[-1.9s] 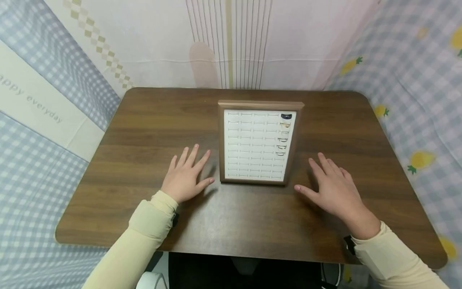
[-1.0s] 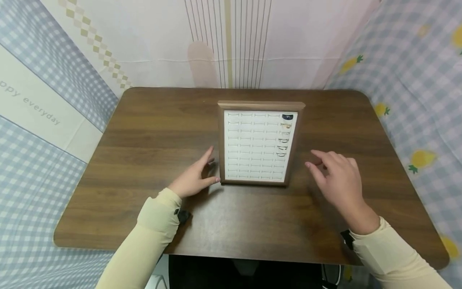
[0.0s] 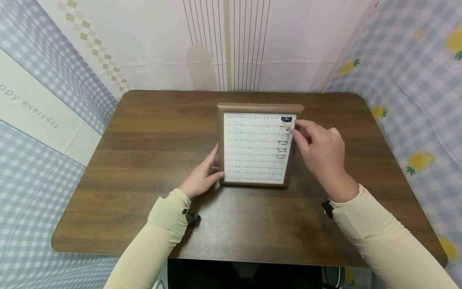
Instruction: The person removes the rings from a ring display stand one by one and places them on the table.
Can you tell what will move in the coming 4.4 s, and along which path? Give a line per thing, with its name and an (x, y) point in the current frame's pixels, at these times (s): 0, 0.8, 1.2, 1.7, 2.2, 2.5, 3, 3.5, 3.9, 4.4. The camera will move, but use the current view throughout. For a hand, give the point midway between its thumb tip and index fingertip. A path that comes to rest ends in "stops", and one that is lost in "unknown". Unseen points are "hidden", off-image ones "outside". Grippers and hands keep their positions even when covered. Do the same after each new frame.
wide black ring: (287, 119) (284, 119) (283, 119) (285, 120) (288, 120) (291, 121) (301, 125) (306, 134) (308, 144) (306, 157)
right hand: (295, 126) (284, 120) (286, 121) (288, 122) (290, 124) (293, 126) (302, 131) (306, 138) (310, 147) (307, 159)

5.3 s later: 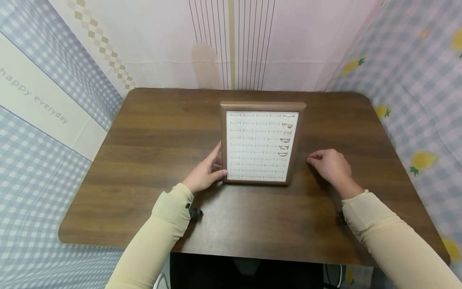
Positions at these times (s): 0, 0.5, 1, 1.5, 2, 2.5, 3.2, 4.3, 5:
gold ring: (287, 125) (287, 125) (287, 125) (285, 126) (285, 126) (288, 127) (289, 127) (299, 132) (309, 139)
right hand: (309, 158) (305, 138) (293, 129) (286, 127) (288, 128) (290, 130) (293, 130) (301, 137) (310, 144)

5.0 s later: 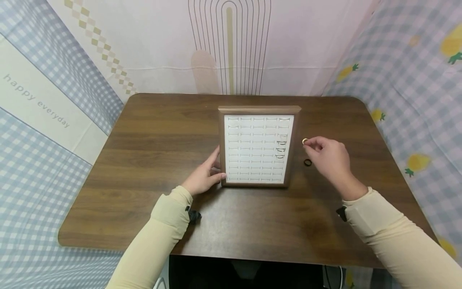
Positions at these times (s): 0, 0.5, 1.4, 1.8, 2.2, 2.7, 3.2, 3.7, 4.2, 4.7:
gold ring: (305, 141) (308, 157) (308, 168) stops
right hand: (306, 146) (309, 160) (308, 171) (307, 170) (306, 162) (297, 151) (289, 141) (282, 137) (284, 137) (287, 138)

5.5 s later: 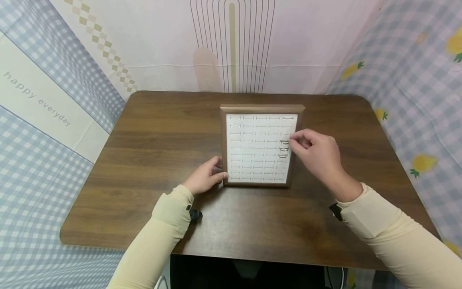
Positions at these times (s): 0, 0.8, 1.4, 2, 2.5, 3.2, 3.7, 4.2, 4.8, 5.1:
pale silver ring: (290, 137) (310, 160) (312, 174) (311, 174) hidden hidden hidden hidden hidden hidden
right hand: (294, 140) (312, 161) (313, 174) (313, 177) (312, 166) (301, 149) (285, 145) (283, 144) (287, 147) (288, 147)

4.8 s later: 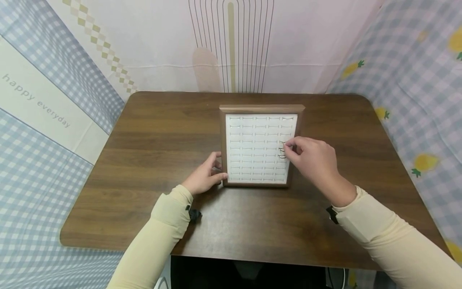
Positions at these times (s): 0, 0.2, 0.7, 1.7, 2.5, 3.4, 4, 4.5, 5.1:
thin dark metal ring: (284, 144) (285, 144) (286, 144) (310, 144) (317, 157) (318, 160) hidden hidden hidden
right hand: (287, 147) (288, 147) (289, 148) (312, 148) (317, 156) (317, 161) (304, 154) (284, 152) (286, 152)

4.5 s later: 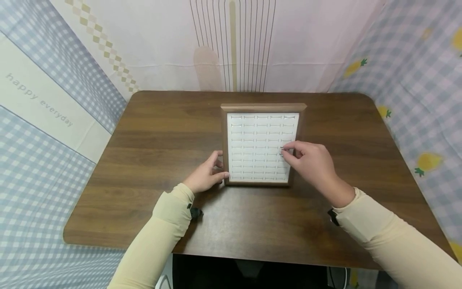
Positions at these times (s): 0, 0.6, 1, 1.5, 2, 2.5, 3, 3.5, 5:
thin dark metal ring: (283, 149) (284, 149) (286, 150) (287, 150) (293, 149) (307, 147) (316, 154) (320, 163) hidden
right hand: (286, 151) (287, 151) (290, 153) (290, 154) (296, 153) (308, 152) (317, 157) (320, 165) (297, 160)

